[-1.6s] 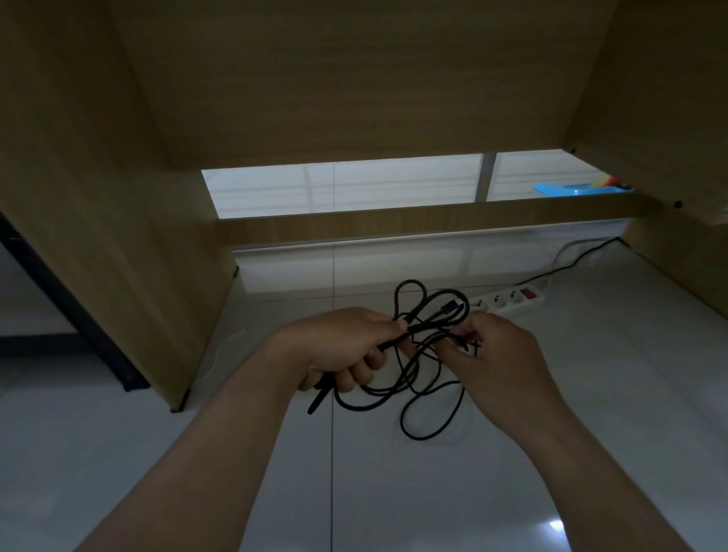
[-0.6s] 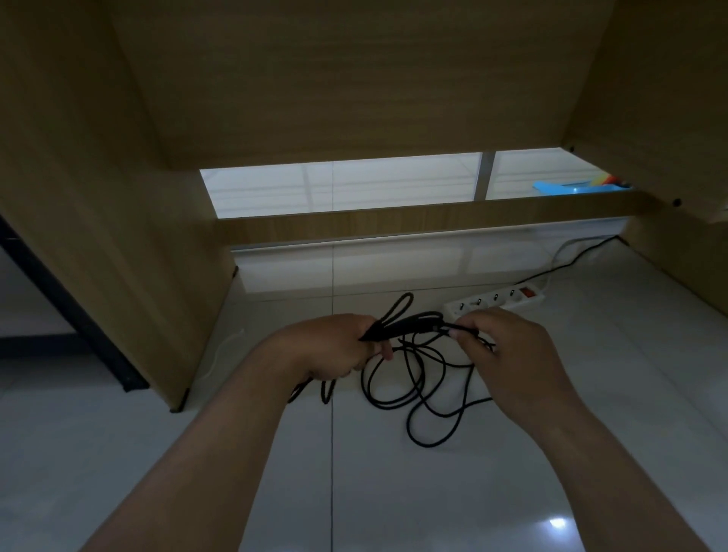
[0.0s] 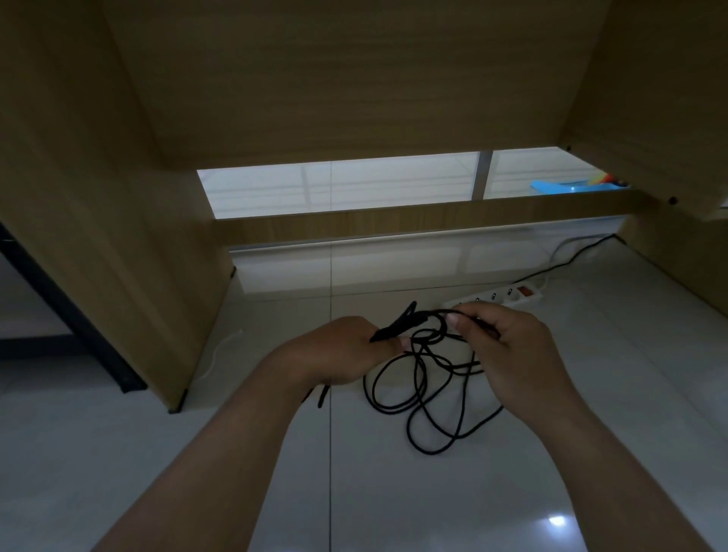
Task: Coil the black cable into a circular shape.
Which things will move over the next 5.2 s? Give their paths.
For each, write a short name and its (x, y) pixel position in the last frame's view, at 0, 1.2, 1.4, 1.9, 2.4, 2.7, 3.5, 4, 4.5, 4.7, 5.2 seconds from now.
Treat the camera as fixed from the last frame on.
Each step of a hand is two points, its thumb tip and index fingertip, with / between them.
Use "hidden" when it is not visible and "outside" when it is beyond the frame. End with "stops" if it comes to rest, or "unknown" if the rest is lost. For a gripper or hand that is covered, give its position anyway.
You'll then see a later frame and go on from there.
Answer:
black cable: (400, 328) (404, 326) (413, 335) (404, 332) (410, 321) (407, 315) (370, 311) (394, 321) (403, 331) (390, 334) (392, 337)
left hand: (414, 334)/(367, 355) (424, 317)/(436, 341) (439, 328)/(452, 359) (429, 299)/(423, 325) (425, 283)/(451, 289) (440, 297)/(446, 307) (384, 254)/(390, 275) (401, 275)/(410, 282) (401, 278)/(415, 297) (389, 270)/(382, 289) (367, 263)/(360, 299)
right hand: (451, 312)/(440, 312) (464, 294)/(466, 292) (467, 291)/(468, 291) (428, 305)/(427, 317) (458, 297)/(440, 299) (450, 301)/(433, 301) (405, 338)/(384, 338) (388, 329)/(387, 367) (400, 367)/(406, 382) (408, 370)/(413, 380) (397, 382)/(396, 376)

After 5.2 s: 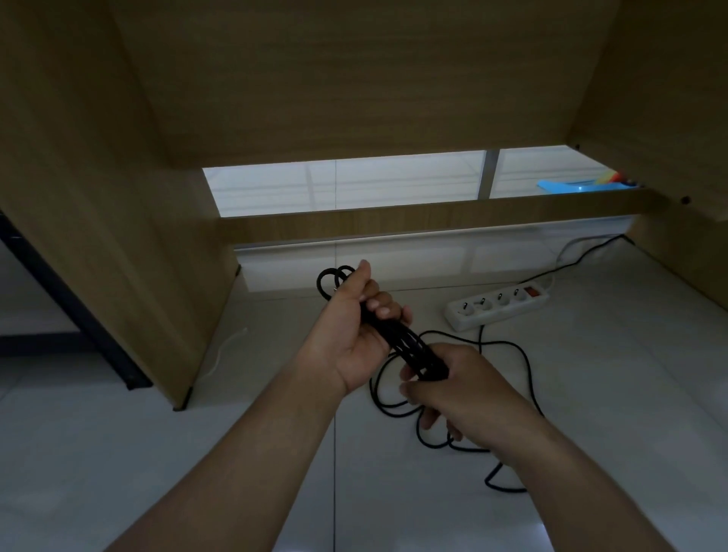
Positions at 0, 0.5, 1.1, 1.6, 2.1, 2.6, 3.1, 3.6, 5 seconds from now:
black cable: (398, 337) (389, 337) (382, 338) (410, 327) (355, 309) (400, 339) (401, 333) (401, 325) (403, 320)
left hand: (374, 262)/(366, 298) (350, 240)/(359, 277) (339, 234)/(363, 268) (410, 281)/(420, 308) (374, 267)/(380, 290) (432, 339)/(417, 372) (409, 335)/(368, 364) (408, 291)/(368, 345) (434, 310)/(412, 339)
right hand: (403, 382)/(402, 376) (397, 359)/(435, 384) (389, 360)/(421, 394) (388, 361)/(394, 368) (413, 405)/(392, 410) (458, 324)/(458, 339) (482, 318)/(485, 326) (475, 315)/(470, 342) (484, 312)/(472, 283)

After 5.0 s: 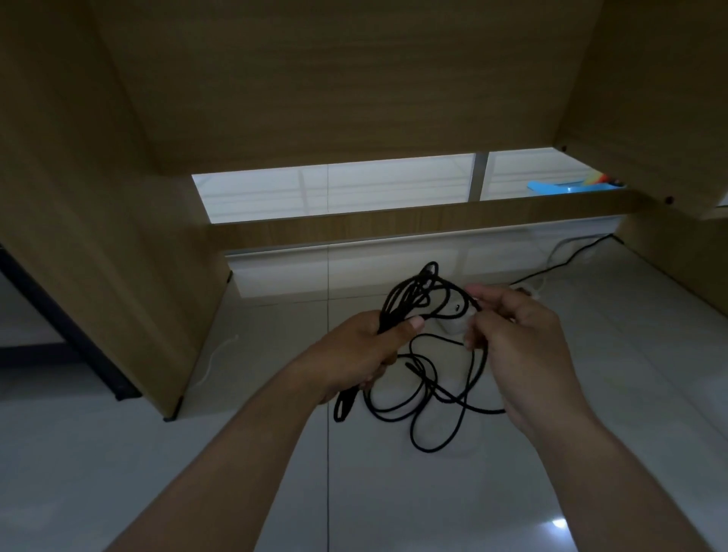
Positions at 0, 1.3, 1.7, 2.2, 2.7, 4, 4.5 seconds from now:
black cable: (392, 324) (371, 305) (348, 292) (363, 308) (397, 329) (398, 342) (400, 345)
left hand: (423, 314)/(402, 344) (391, 258)/(387, 296) (359, 258)/(366, 289) (370, 262)/(380, 290) (426, 339)/(426, 343) (409, 354)/(400, 373) (404, 352)/(403, 352)
right hand: (473, 314)/(460, 287) (411, 337)/(401, 328) (416, 341)/(407, 334) (415, 341)/(407, 353) (433, 320)/(439, 345) (469, 321)/(445, 315) (412, 381)/(399, 298)

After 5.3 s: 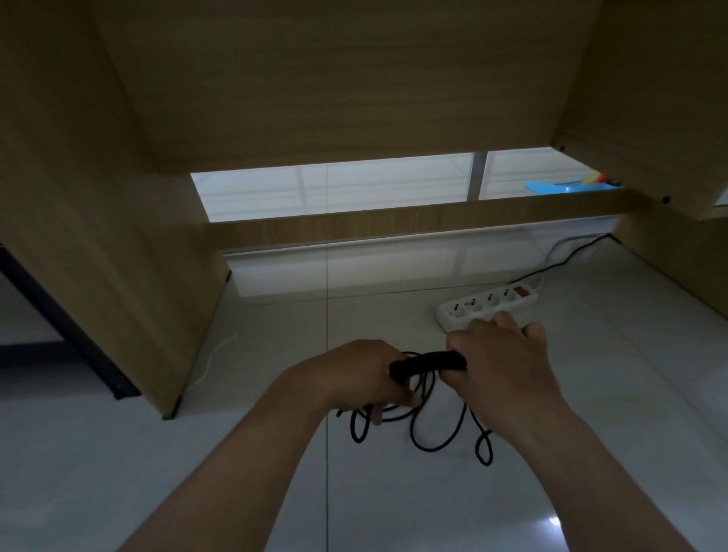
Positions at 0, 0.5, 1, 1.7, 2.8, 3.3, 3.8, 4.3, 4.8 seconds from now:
black cable: (423, 364) (414, 360) (438, 356) (393, 317) (428, 324) (354, 283) (353, 290) (399, 314) (384, 315)
left hand: (425, 398)/(399, 395) (412, 372)/(383, 382) (447, 368)/(417, 384) (411, 307)/(416, 318) (451, 314)/(460, 328) (374, 256)/(377, 294) (370, 266)/(387, 282) (401, 273)/(419, 314) (392, 261)/(395, 269)
right hand: (434, 354)/(458, 366) (428, 348)/(452, 371) (451, 349)/(468, 353) (485, 291)/(479, 289) (456, 299)/(450, 297) (401, 340)/(389, 346) (384, 347)/(373, 359) (383, 373)/(390, 342) (398, 359)/(408, 373)

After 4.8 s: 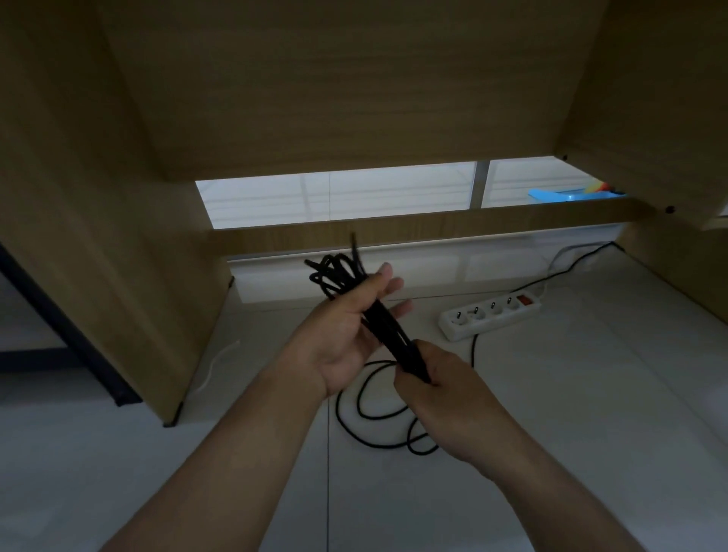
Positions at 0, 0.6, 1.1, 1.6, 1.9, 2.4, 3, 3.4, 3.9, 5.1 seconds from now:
black cable: (387, 324) (368, 334) (380, 344) (370, 342) (396, 327) (405, 323) (339, 330) (385, 370) (371, 351) (378, 348)
left hand: (395, 270)/(398, 278) (345, 240)/(345, 280) (339, 246)/(346, 287) (333, 249)/(331, 287) (381, 261)/(393, 273) (421, 292)/(432, 325) (374, 294)/(365, 326) (425, 349)/(406, 398) (385, 373)/(377, 391) (416, 363)/(370, 372)
right hand: (400, 368)/(411, 383) (388, 374)/(398, 390) (386, 369)/(419, 400) (382, 364)/(408, 404) (413, 357)/(440, 396) (405, 370)/(423, 392) (394, 418)/(390, 415) (416, 362)/(444, 388) (458, 339)/(467, 354) (446, 321)/(454, 322)

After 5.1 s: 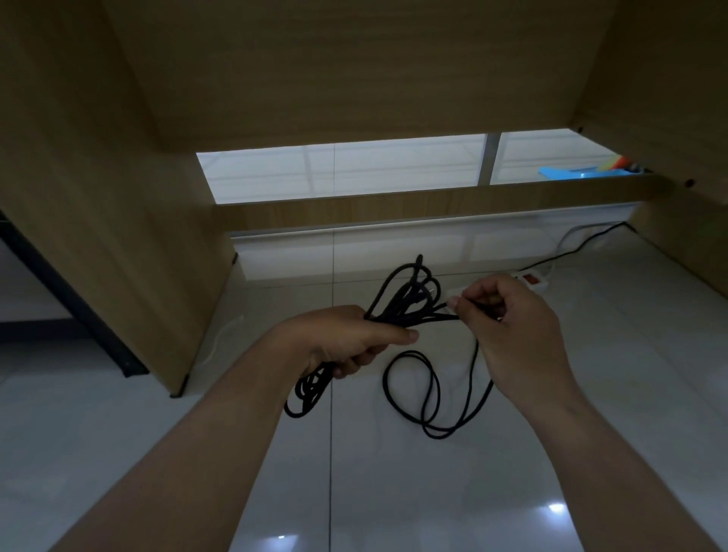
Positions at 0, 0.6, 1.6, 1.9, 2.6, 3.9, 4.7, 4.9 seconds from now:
black cable: (381, 321) (359, 298) (382, 292) (370, 301) (405, 308) (386, 310) (476, 279) (462, 294)
left hand: (419, 337)/(373, 344) (390, 257)/(383, 289) (415, 265)/(427, 295) (375, 243)/(383, 276) (402, 247)/(412, 293) (329, 217)/(342, 254) (479, 418)/(474, 398) (422, 350)/(425, 354)
right hand: (451, 294)/(459, 295) (435, 313)/(434, 293) (410, 309)/(420, 282) (374, 340)/(386, 300) (407, 361)/(418, 361) (401, 328)/(428, 360) (464, 295)/(470, 328) (458, 307)/(466, 333)

